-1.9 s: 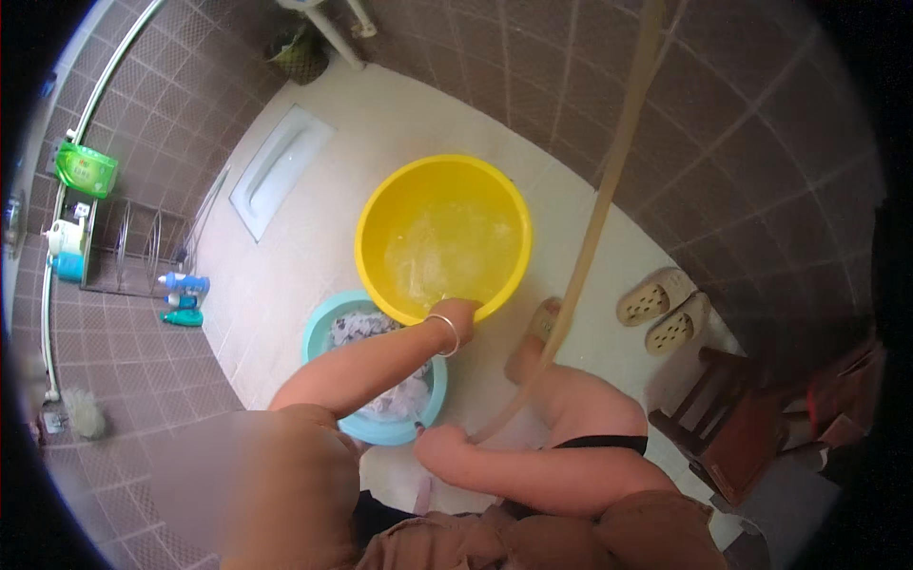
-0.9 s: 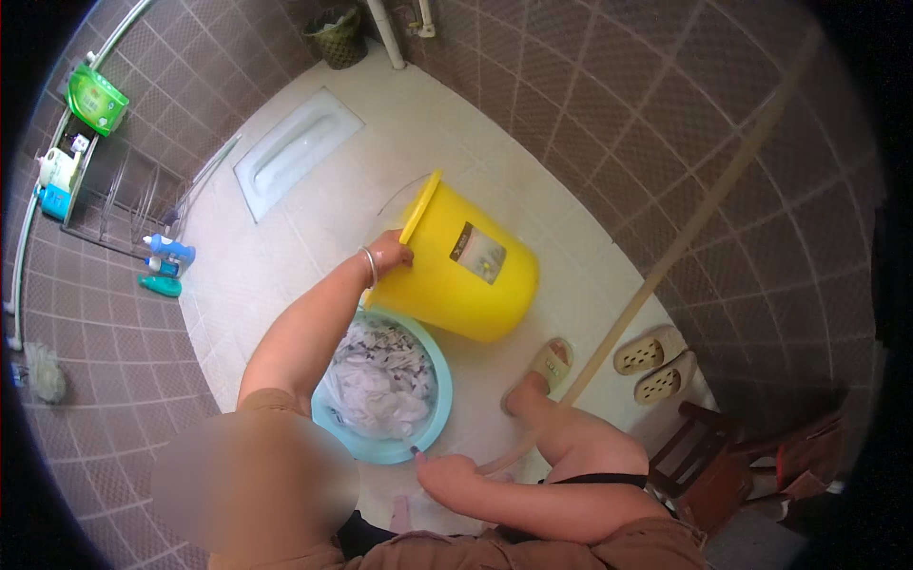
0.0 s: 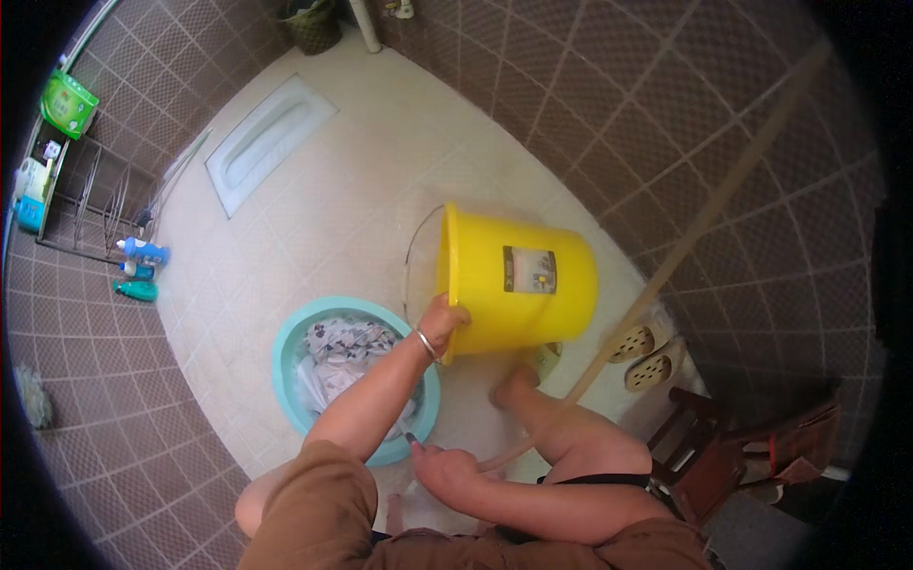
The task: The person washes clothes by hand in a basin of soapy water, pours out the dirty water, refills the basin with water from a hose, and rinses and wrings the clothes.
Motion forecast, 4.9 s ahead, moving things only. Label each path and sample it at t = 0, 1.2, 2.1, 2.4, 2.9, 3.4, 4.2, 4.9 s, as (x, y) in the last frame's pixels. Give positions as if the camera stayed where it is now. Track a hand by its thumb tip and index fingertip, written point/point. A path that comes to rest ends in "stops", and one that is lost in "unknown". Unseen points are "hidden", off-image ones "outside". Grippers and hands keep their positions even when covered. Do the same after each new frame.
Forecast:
yellow plastic bucket: (514, 282) (239, 311) (229, 396) (235, 402) (229, 404) (233, 407) (223, 426) (194, 417)
translucent tan water hose: (668, 268) (630, 279) (409, 497) (351, 514) (437, 454) (525, 315) (588, 281) (589, 289)
left hand: (468, 318)/(478, 299) (261, 398)/(269, 376) (262, 451)/(265, 447) (267, 455)/(270, 449) (260, 456)/(263, 448) (264, 461)/(263, 457) (267, 463)/(264, 455) (209, 466)/(210, 458)
right hand: (427, 464)/(421, 447) (438, 423)/(435, 412) (265, 479)/(266, 466) (239, 473)/(237, 460) (279, 472)/(275, 457) (328, 444)/(321, 433) (406, 414)/(403, 409) (418, 398)/(420, 394)

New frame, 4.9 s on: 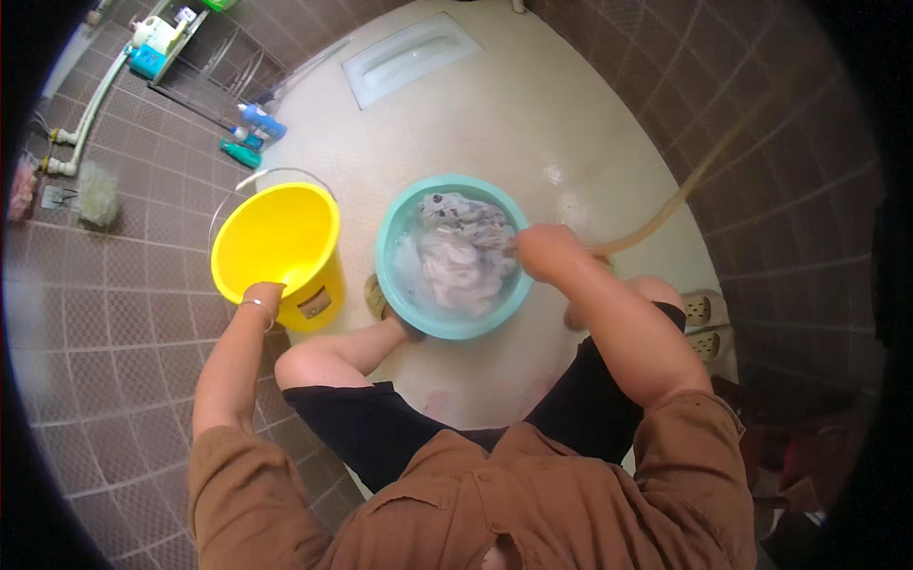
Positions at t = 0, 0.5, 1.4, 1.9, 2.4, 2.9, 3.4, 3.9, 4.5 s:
yellow plastic bucket: (280, 252) (293, 288) (289, 296) stops
translucent tan water hose: (682, 194) (682, 208) (675, 214) (654, 221) (598, 242) (605, 261) (634, 245) (663, 228) (645, 246)
left hand: (276, 301)/(279, 295) (315, 338)/(313, 325) (486, 303)/(507, 301) (474, 307)/(490, 312) (460, 313)/(473, 313) (467, 330)/(479, 333) (462, 307)/(477, 308) (475, 300)/(490, 306) (472, 290)/(486, 297)
right hand: (531, 255)/(531, 256) (516, 276)/(516, 274) (497, 310)/(493, 300) (501, 355)/(491, 348) (478, 313)/(476, 308) (463, 289)/(461, 289) (485, 311)/(488, 305) (505, 345)/(494, 317) (478, 327)/(483, 302)

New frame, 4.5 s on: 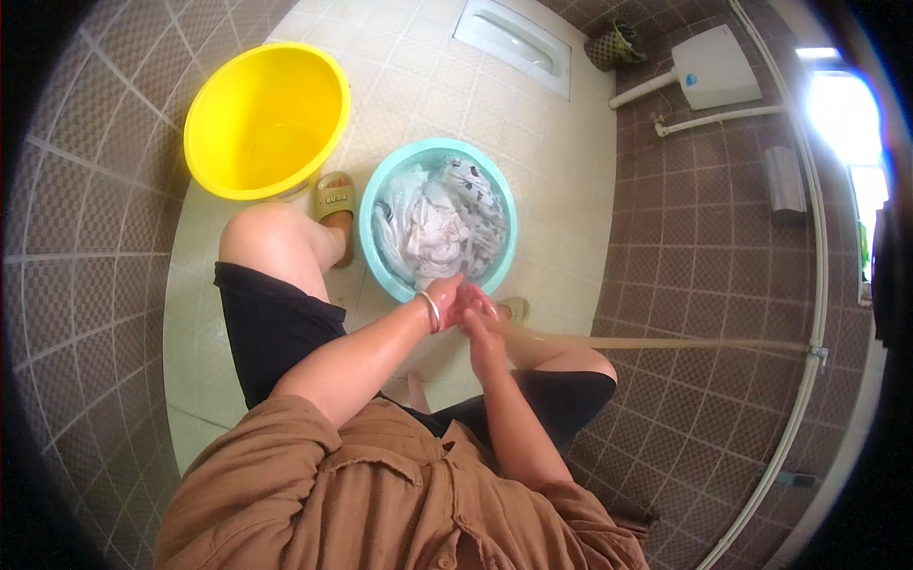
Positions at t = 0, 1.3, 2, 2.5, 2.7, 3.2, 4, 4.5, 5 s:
translucent tan water hose: (628, 343) (607, 334) (613, 314) (615, 323) (606, 330) (602, 356) (604, 298) (609, 323) (598, 366)
floral patterned garment: (474, 199) (474, 199) (474, 199) (474, 199) (474, 199) (413, 230) (541, 211) (458, 198) (436, 225)
white garment: (428, 231) (418, 232) (460, 220) (553, 244) (500, 240) (399, 267) (660, 310) (511, 249) (448, 264)
left hand: (461, 272)/(474, 288) (419, 276)/(435, 257) (442, 227)/(434, 217) (486, 206)/(488, 198) (447, 230)/(465, 214) (404, 238)/(397, 226) (556, 198)/(554, 177) (414, 207)/(436, 175) (406, 258)/(409, 233)
right hand: (471, 313)/(474, 291) (468, 319)/(466, 309) (468, 311)/(466, 304) (483, 322)/(479, 317) (476, 324)/(469, 318) (488, 327)/(482, 323) (468, 312)/(460, 313) (480, 316)/(468, 321) (483, 329)/(477, 326)

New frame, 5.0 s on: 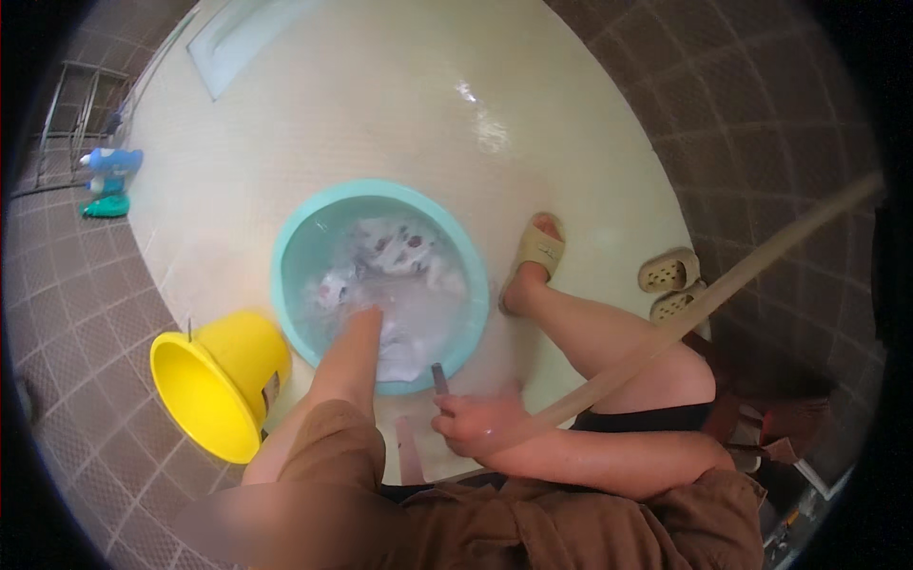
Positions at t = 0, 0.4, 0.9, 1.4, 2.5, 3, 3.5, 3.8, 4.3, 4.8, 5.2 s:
translucent tan water hose: (666, 332) (674, 258) (625, 177) (634, 217) (633, 219) (588, 212) (676, 307) (676, 352) (674, 305) (706, 324) (643, 371)
floral patterned garment: (391, 254) (375, 262) (257, 420) (357, 297) (362, 299) (272, 396) (379, 267) (364, 272) stops
white garment: (409, 328) (433, 370) (433, 370) (433, 370) (405, 368) (384, 492) (397, 319) (415, 311) (319, 331) stops
left hand: (397, 315)/(381, 283) (358, 294)/(340, 281) unknown
right hand: (456, 434)/(451, 429) (430, 436)/(434, 430) (417, 414)/(423, 408) (424, 426)/(430, 418) (429, 432)/(428, 423) (428, 431)/(420, 427) (440, 462)/(446, 455) (447, 455)/(452, 451) (434, 432)/(433, 420) (473, 438)/(449, 422) (401, 292)/(379, 267)

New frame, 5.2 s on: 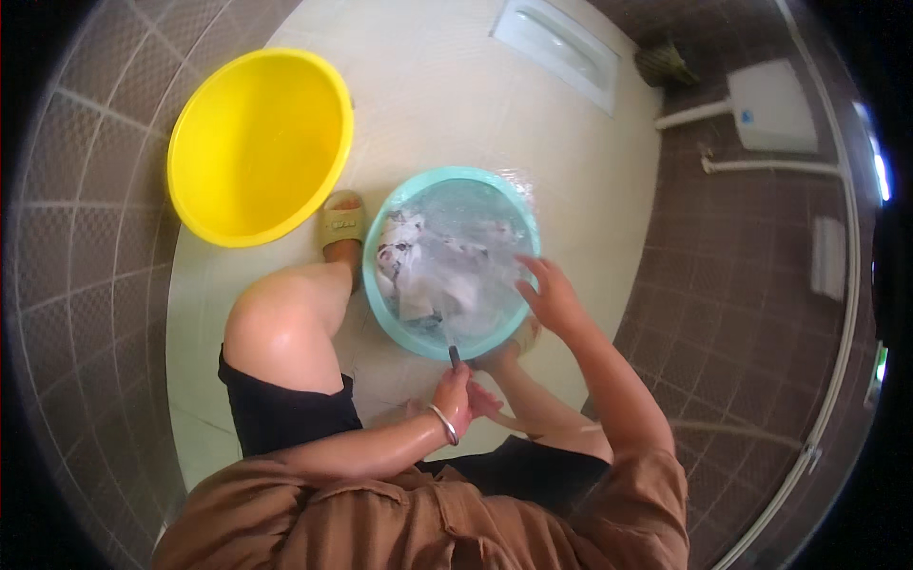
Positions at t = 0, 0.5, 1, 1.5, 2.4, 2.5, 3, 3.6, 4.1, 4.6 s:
translucent tan water hose: (606, 427) (656, 418) (606, 443) (631, 448) (688, 447) (670, 441) (623, 454) (633, 454) (657, 438) (653, 434)
floral patterned garment: (435, 256) (423, 266) (484, 293) (666, 321) (449, 283) (445, 280) (451, 234) stops
left hand: (460, 364)/(466, 372) (443, 359)/(449, 367) (449, 366)/(453, 374) (456, 369)/(463, 378) (449, 373)/(453, 384) (450, 375)/(455, 385) (455, 390)/(459, 396) (455, 373)/(459, 381) (422, 339)/(423, 352) (424, 347)/(428, 360)
right hand: (515, 290)/(516, 265) (438, 277)/(442, 260) (568, 312)/(576, 288) unknown

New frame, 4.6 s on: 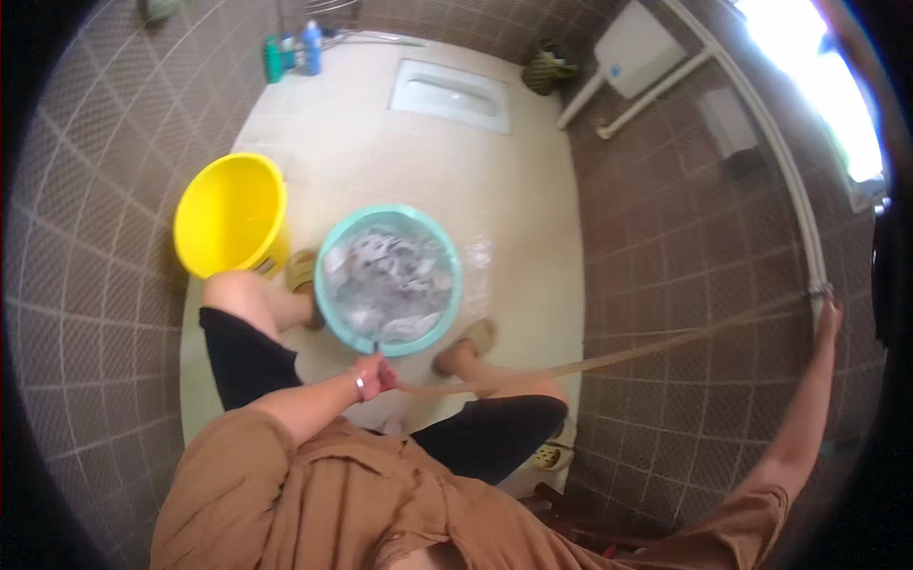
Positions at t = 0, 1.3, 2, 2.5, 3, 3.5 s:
translucent tan water hose: (606, 359) (552, 290) stops
floral patterned garment: (391, 264) (423, 299) (448, 247) (434, 258) (404, 293) (401, 279)
small metal tap handle: (823, 292) (804, 280) stops
left hand: (381, 354)/(386, 364) (347, 174)/(359, 174) (368, 263)/(369, 264) (368, 231)/(377, 238) (367, 261)/(355, 239) (337, 220)/(348, 210)
right hand: (826, 282)/(822, 283) (394, 311)/(402, 305) (543, 164)/(515, 155) (524, 226)/(513, 218) (475, 291)/(474, 288) (478, 286)/(488, 272)

